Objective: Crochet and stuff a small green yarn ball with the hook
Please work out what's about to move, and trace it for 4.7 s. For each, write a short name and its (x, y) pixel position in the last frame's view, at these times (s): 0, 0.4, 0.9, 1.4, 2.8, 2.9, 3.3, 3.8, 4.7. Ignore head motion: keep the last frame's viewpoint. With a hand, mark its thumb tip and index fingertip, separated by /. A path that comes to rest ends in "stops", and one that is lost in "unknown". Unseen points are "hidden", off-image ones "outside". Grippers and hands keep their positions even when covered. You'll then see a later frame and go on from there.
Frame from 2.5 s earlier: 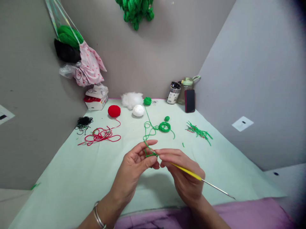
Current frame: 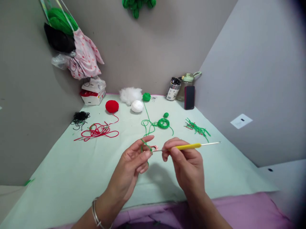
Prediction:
yellow-handled crochet hook: (186, 147) (182, 146) (184, 146) (183, 151) (188, 159) (190, 157) (175, 185) (189, 150) (186, 154)
small green crochet piece with stitch marker: (151, 151) (154, 152) (154, 153) (155, 154) (156, 155) (156, 154) stops
left hand: (155, 151)/(153, 138) (156, 151)/(155, 139) (156, 152)/(155, 140) (159, 154)/(153, 135) (159, 155)/(158, 144) (158, 155)/(156, 144) (158, 151)/(155, 140) (155, 153)/(155, 144) (156, 153)/(154, 142)
right hand: (171, 147)/(165, 148) (168, 147)/(162, 148) (168, 147)/(161, 150) (163, 150)/(158, 151) (165, 154)/(158, 155) (165, 154)/(160, 154) (158, 161)/(149, 157) (172, 150)/(166, 152) (165, 151)/(159, 152)

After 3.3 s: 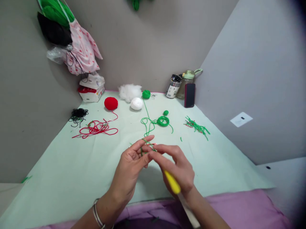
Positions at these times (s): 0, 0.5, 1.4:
yellow-handled crochet hook: (173, 183) (188, 148) (185, 152)
right hand: (157, 158)/(148, 155) (171, 148)/(165, 150) (163, 149)/(158, 150)

